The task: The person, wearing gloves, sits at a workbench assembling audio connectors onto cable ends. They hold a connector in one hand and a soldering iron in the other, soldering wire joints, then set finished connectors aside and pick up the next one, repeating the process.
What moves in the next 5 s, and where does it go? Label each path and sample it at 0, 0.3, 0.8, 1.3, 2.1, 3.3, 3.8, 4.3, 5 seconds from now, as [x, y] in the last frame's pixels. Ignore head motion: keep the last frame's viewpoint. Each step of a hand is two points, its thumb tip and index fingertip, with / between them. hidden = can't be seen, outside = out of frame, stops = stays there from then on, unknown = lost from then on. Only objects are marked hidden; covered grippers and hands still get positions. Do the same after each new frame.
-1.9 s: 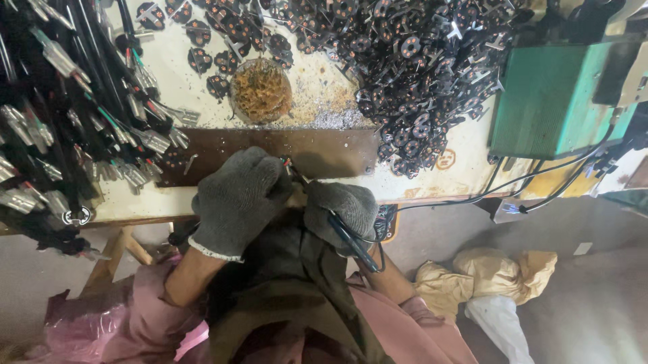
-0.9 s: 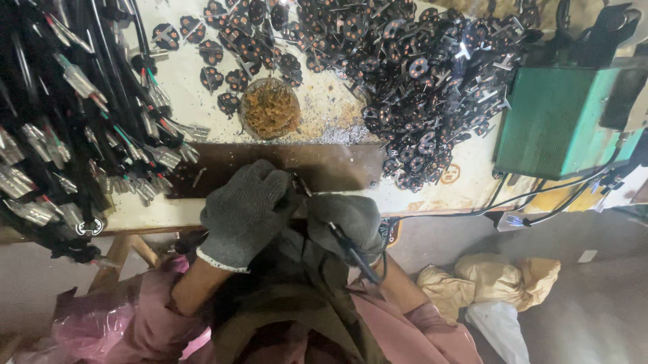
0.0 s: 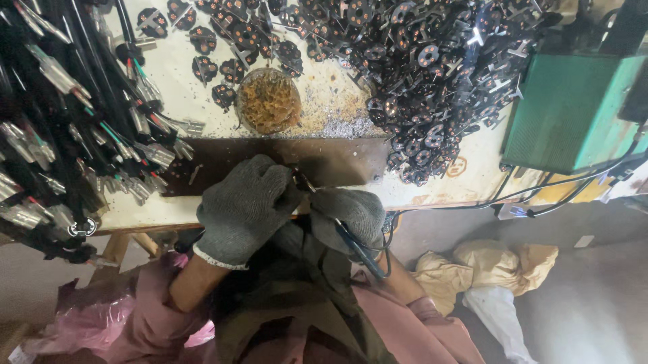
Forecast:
blue-handled soldering iron: [342, 231] [405, 227] [354, 134] [358, 220] [331, 213] [393, 251] [331, 215] [360, 205] [352, 199]
black cable with soldered connector: [192, 238] [278, 176] [275, 178] [273, 174] [273, 177] [303, 175] [281, 183] [282, 103] outside
left hand: [293, 190]/[283, 184] [275, 184]/[267, 182] [266, 186]/[259, 185] [267, 182]/[260, 183] [271, 190]/[261, 184] [297, 185]/[290, 189] [274, 204]/[269, 178] [360, 53]/outside [86, 95]/outside
right hand: [318, 217]/[327, 200] [393, 233]/[396, 200] [335, 101]/[339, 74] [336, 168]/[353, 164] [323, 197]/[310, 173] [370, 212]/[360, 222] [309, 188]/[317, 171] [341, 172]/[356, 149] [332, 174]/[341, 155]

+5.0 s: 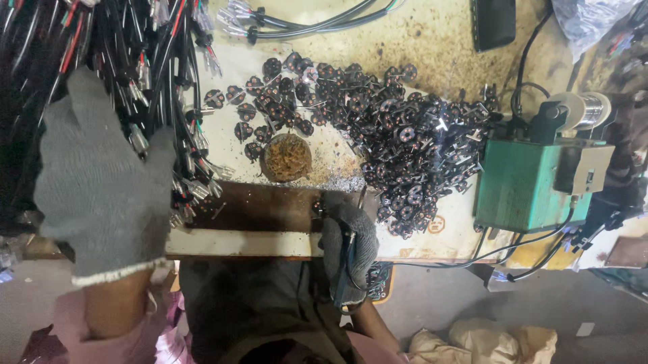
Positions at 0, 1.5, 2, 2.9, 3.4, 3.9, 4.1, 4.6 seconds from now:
blue-handled soldering iron: [347, 248] [302, 282] [362, 286] [339, 272] [350, 270] [335, 251] [336, 251] [343, 278]
round black connector with metal tab: [318, 208] [318, 208] [318, 208] [318, 208] [318, 208] [311, 211] [310, 212] [296, 213]
black cable with red and green wires: hidden [260, 197] [287, 239] [286, 248] [298, 250] [284, 189] [276, 218] [194, 269]
left hand: [159, 143]/[93, 96] [249, 237]/[264, 242] [278, 254]/[276, 248] [279, 258]/[281, 252] [292, 259]/[293, 256] [290, 195]/[276, 193] [272, 227]/[263, 223] [288, 228]/[279, 230]
right hand: [331, 224]/[340, 209] [286, 260]/[291, 259] [337, 247]/[333, 239] [292, 264]/[329, 234] [311, 254]/[326, 239] [303, 221]/[327, 205] [328, 217]/[328, 200] [325, 257]/[327, 246]

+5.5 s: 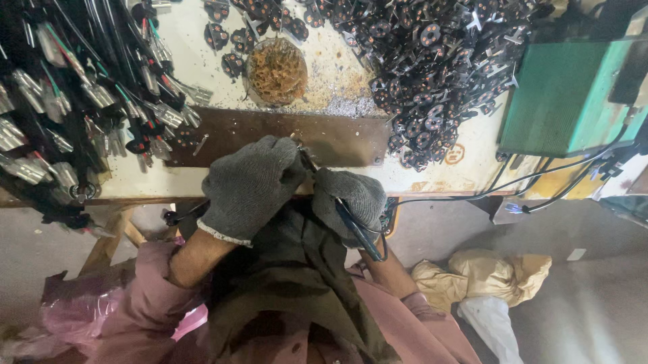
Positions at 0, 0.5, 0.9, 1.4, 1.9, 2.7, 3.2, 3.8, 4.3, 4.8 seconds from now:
blue-handled soldering iron: [342, 210] [347, 205] [344, 203] [344, 205] [372, 212] [331, 183] [330, 199] [331, 195] [334, 195] [348, 190]
round black connector with metal tab: [298, 145] [299, 145] [299, 145] [298, 146] [284, 154] [287, 152] [289, 151] [265, 144] [278, 136] [285, 145]
black cable with red and green wires: [194, 209] [194, 208] [193, 209] [195, 208] [175, 207] [172, 216] [267, 180] [270, 177] [277, 169] [284, 171]
left hand: [298, 164]/[288, 161] [296, 165]/[291, 152] [296, 164]/[292, 151] [295, 178]/[290, 152] [274, 163]/[272, 159] [294, 165]/[289, 153] [287, 181]/[281, 160] [267, 187]/[265, 170] [269, 175]/[270, 172] [280, 178]/[281, 168]
right hand: [319, 199]/[324, 183] [318, 200]/[325, 182] [321, 197]/[328, 183] [318, 191]/[321, 177] [342, 188]/[349, 177] [319, 159]/[321, 136] [325, 156]/[308, 149] [290, 184]/[300, 166] [295, 187]/[318, 158] [304, 171]/[307, 151]

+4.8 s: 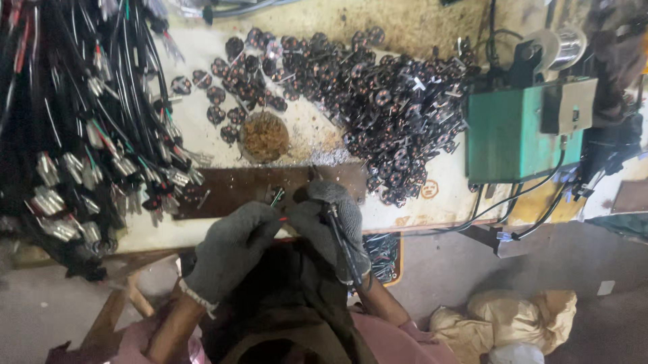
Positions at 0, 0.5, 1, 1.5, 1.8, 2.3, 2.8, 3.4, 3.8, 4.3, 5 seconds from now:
blue-handled soldering iron: [336, 231] [339, 229] [361, 232] [323, 234] [323, 233] [322, 230] [324, 230] [351, 239] [324, 230] [341, 252] [331, 249]
round black connector with metal tab: [276, 195] [275, 189] [205, 125] [273, 205] [284, 206] stops
black cable with red and green wires: [277, 218] [269, 215] [236, 153] [278, 233] [279, 215] [282, 209] [188, 256] [191, 256] [188, 258] [189, 258] [195, 258]
left hand: [274, 224]/[274, 215] [280, 221]/[277, 215] [232, 165]/[231, 162] [274, 240]/[274, 231] [273, 221]/[274, 210] [271, 220]/[279, 200] [277, 212]/[277, 207] [277, 211]/[275, 206] [276, 213]/[274, 209] [275, 207]/[272, 209] [283, 214]/[280, 208]
right hand: [295, 217]/[297, 199] [302, 207]/[312, 193] [327, 210]/[332, 190] [296, 216]/[302, 195] [295, 216]/[299, 195] [300, 217]/[300, 196] [297, 222]/[303, 195] [326, 222]/[324, 207] [310, 207]/[307, 193] [320, 233]/[320, 218] [309, 242]/[309, 228]

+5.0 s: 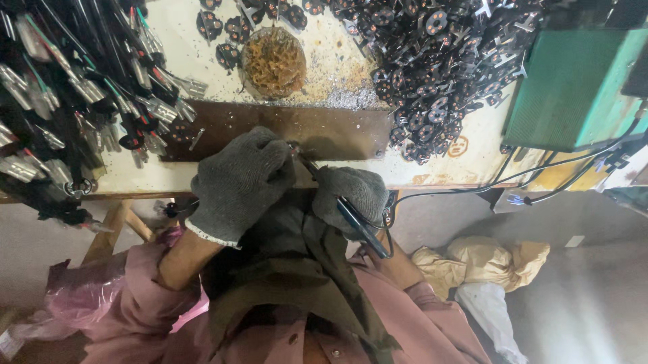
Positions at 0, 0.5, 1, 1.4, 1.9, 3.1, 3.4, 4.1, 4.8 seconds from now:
blue-handled soldering iron: [342, 205] [343, 203] [342, 205] [341, 206] [341, 204] [399, 189] [358, 175] [336, 180] [366, 188]
round black connector with metal tab: [294, 149] [295, 148] [294, 148] [295, 147] [295, 146] [257, 134] [257, 133] [257, 132] [306, 147]
black cable with red and green wires: [188, 206] [185, 207] [186, 205] [184, 205] [183, 209] [152, 205] [148, 208] [148, 211] [190, 204]
left hand: [291, 162]/[288, 155] [287, 161]/[281, 157] [288, 162]/[285, 152] [287, 165]/[283, 156] [289, 168]/[284, 156] [250, 145]/[245, 140] [248, 137]/[244, 140] [241, 135]/[241, 143] [297, 156]/[292, 155]
right hand: [318, 195]/[320, 180] [317, 195]/[322, 182] [314, 193]/[317, 182] [313, 189]/[319, 182] [316, 184]/[320, 178] [369, 127]/[378, 125] [330, 143]/[335, 125] [317, 180]/[321, 135] [343, 150]/[342, 144]

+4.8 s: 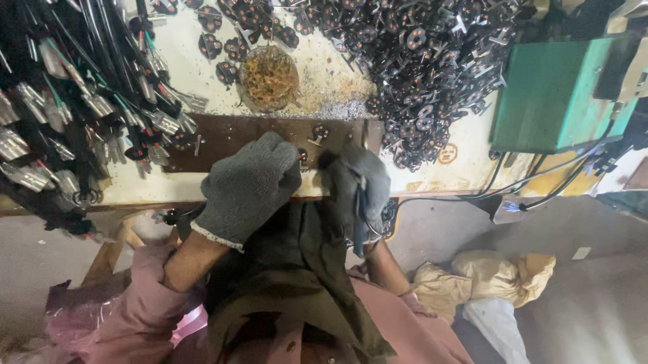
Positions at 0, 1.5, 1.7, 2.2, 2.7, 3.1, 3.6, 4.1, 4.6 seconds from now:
blue-handled soldering iron: [361, 197] [350, 185] [350, 182] [339, 217] [404, 221] [345, 196] [347, 208] [353, 201] [342, 189]
black cable with red and green wires: [190, 212] outside outside outside hidden hidden hidden hidden hidden
black cable with red and green wires: hidden hidden outside [247, 115] [277, 179] [282, 187] [288, 201] [292, 188] [241, 128]
left hand: [293, 166]/[288, 165] [99, 7]/outside [61, 35]/[49, 26] [288, 168]/[300, 167] [273, 192]/[270, 187] [274, 197]/[275, 185] [277, 208]/[285, 205] [285, 200]/[284, 196] [264, 115]/[250, 115]
right hand: [337, 161]/[337, 155] [330, 146]/[328, 122] [336, 146]/[329, 125] [329, 167]/[332, 149] [369, 183]/[358, 187] [299, 186]/[310, 170] [320, 196]/[327, 174] [304, 183]/[314, 170] [318, 148]/[336, 124]

